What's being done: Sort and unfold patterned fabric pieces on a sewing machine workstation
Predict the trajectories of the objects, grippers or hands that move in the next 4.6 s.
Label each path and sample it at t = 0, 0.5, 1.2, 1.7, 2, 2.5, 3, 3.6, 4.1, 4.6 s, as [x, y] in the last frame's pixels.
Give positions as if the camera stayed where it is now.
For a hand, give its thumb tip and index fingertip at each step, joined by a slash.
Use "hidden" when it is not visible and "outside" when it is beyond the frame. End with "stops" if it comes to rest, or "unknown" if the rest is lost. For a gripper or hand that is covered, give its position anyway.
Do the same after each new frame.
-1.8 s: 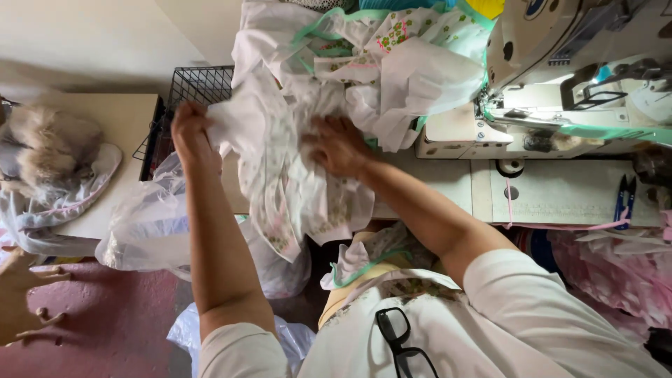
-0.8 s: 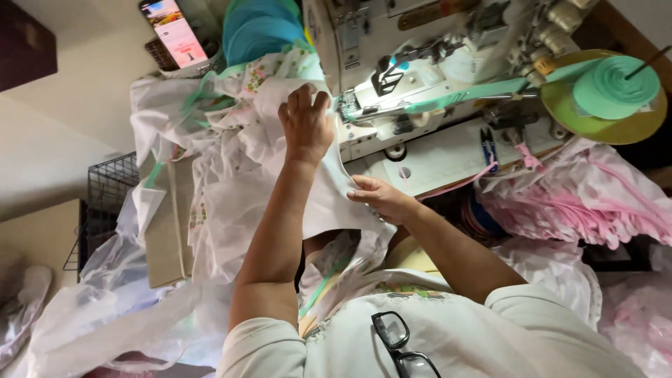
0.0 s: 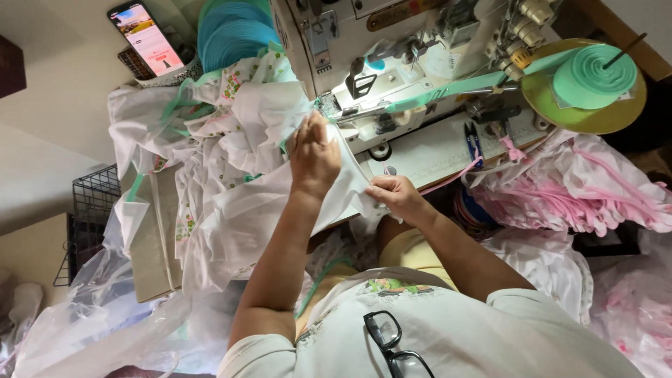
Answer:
white fabric piece with green floral print: [331, 184] [307, 145] [308, 144] [328, 156] [315, 161] [300, 143] [283, 123] [265, 98] [298, 172] [262, 204]
left hand: [333, 137]/[323, 120] [289, 155]/[278, 153] [333, 202]/[331, 194] [340, 220]/[345, 206] [315, 212]/[317, 196] [298, 121]/[294, 111] [323, 148]/[318, 127] [282, 93]/[284, 84] [332, 194]/[331, 190] [308, 211]/[316, 210]
right hand: [367, 190]/[368, 201] [356, 188]/[362, 199] [341, 175]/[341, 169] [354, 153]/[355, 150] [352, 165]/[351, 174] [348, 161]/[346, 168] [347, 164]/[345, 147] [336, 139]/[328, 131] [336, 209]/[336, 214] [275, 195]/[257, 173]

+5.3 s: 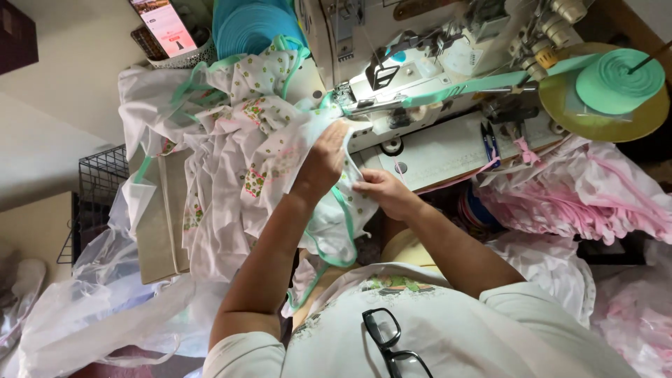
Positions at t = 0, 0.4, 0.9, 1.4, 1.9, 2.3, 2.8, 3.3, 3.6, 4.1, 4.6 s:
white fabric piece with green floral print: [315, 178] [331, 175] [339, 161] [321, 140] [309, 142] [287, 117] [249, 135] [248, 115] [243, 119] stops
white fabric piece with green floral print: [215, 205] [215, 205] [215, 205] [215, 205] [215, 205] [215, 205] [215, 205] [207, 213] [183, 233] [225, 255] [332, 190]
left hand: [341, 147]/[350, 129] [343, 131]/[340, 115] [350, 161]/[341, 136] [310, 97]/[305, 82] [336, 210]/[341, 201] [302, 130]/[301, 133] [249, 194]/[239, 182] [190, 226]/[199, 220] [157, 244]/[160, 227] [148, 177]/[150, 162] [307, 148]/[315, 153]
right hand: [352, 188]/[355, 188] [387, 167]/[385, 169] [388, 191]/[386, 191] [364, 181]/[364, 186] [371, 174]/[367, 155] [350, 136]/[344, 132] [315, 176]/[320, 185] [229, 146]/[221, 118] [198, 213]/[182, 167] [307, 240]/[298, 240] [369, 190]/[361, 186]

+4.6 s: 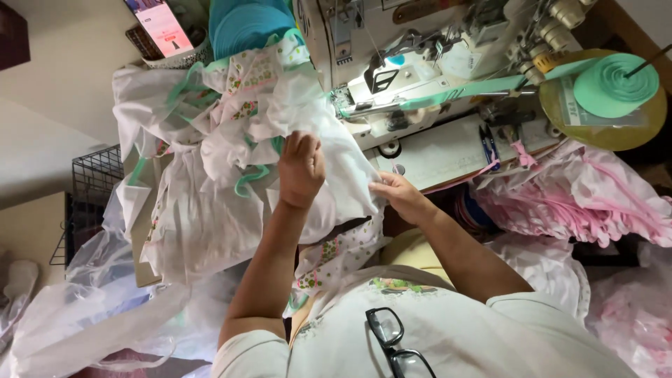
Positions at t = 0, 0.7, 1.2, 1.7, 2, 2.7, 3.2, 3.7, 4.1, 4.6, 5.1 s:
white fabric piece with green floral print: [334, 189] [339, 186] [331, 165] [326, 135] [320, 122] [338, 150] [321, 143] [316, 121] [299, 101] [284, 77] [323, 178]
left hand: [308, 147]/[317, 152] [342, 143]/[342, 124] [318, 186]/[322, 172] [299, 108]/[274, 84] [297, 110]/[285, 86] [336, 211]/[348, 208] [308, 176]/[317, 167] [316, 81]/[313, 77] [325, 127]/[326, 108] [292, 83]/[293, 76] [340, 206]/[339, 205]
right hand: [370, 189]/[361, 185] [381, 204]/[375, 209] [378, 190]/[378, 198] [366, 177]/[368, 186] [350, 145]/[352, 151] [449, 147]/[439, 140] [364, 157]/[362, 166] [356, 149]/[360, 160] [357, 154]/[355, 136] [347, 136]/[339, 126] [341, 194]/[336, 198]

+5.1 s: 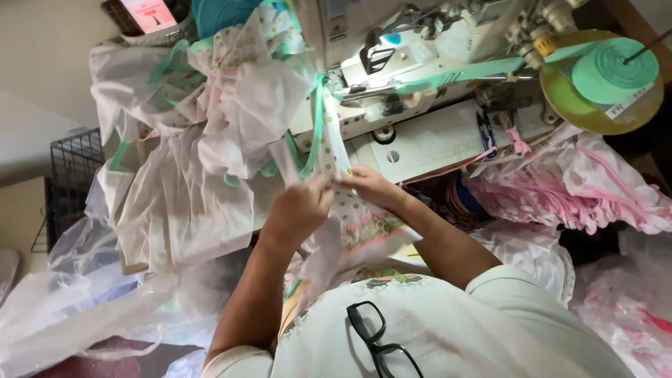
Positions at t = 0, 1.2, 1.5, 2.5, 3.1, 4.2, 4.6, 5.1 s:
white fabric piece with green floral print: [315, 163] [291, 143] [314, 153] [303, 116] [290, 111] [227, 113] [233, 99] [215, 118]
white fabric piece with green floral print: [184, 200] [184, 200] [184, 200] [184, 200] [184, 200] [184, 200] [187, 200] [208, 217]
left hand: [332, 192]/[332, 190] [329, 119]/[337, 104] [323, 118]/[315, 102] [307, 98]/[299, 76] [332, 192]/[333, 181] [201, 159]/[199, 150] [181, 166]/[181, 161] [220, 227]/[220, 212]
right hand: [333, 180]/[329, 184] [334, 172]/[335, 172] [373, 157]/[374, 161] [355, 161]/[355, 166] [363, 160]/[360, 140] [273, 179]/[261, 162] [244, 148]/[240, 132] [235, 171]/[218, 142]

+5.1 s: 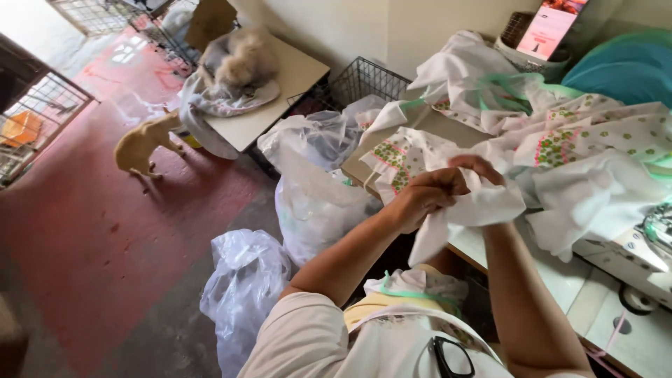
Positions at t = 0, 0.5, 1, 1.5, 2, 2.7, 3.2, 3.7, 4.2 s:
white fabric piece with green floral print: [446, 189] [443, 207] [511, 225] [527, 242] [537, 222] [538, 224] [547, 226] [560, 204] [573, 197]
left hand: [450, 203]/[460, 194] [374, 117]/[375, 113] [561, 168]/[563, 166] [566, 184]/[593, 183] [535, 171]/[554, 144] [582, 219]/[597, 204] [600, 213]/[605, 203] [545, 195]/[541, 169] [573, 211]/[581, 197]
right hand: [465, 173]/[479, 145] [486, 248]/[478, 217] [528, 262]/[524, 241] [555, 265]/[551, 261] [573, 211]/[584, 184] [577, 259]/[572, 259] [576, 270]/[569, 272] [564, 281]/[556, 284] [586, 226]/[578, 232]

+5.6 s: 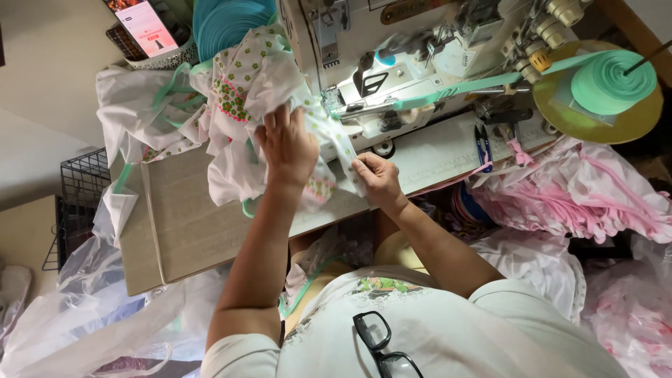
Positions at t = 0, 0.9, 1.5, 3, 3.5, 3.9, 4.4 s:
white fabric piece with green floral print: [304, 136] [275, 88] [298, 170] [291, 178] [287, 166] [294, 161] [291, 153]
left hand: [306, 131]/[301, 118] [289, 95]/[290, 93] [315, 193]/[319, 179] [307, 151]/[314, 138] [318, 148]/[322, 130] [322, 132]/[324, 111] [339, 169]/[338, 152]
right hand: [354, 160]/[351, 168] [343, 140]/[333, 132] [337, 214]/[335, 215] [338, 169]/[337, 170] [330, 149]/[325, 115] [353, 161]/[353, 163] [363, 166]/[364, 168]

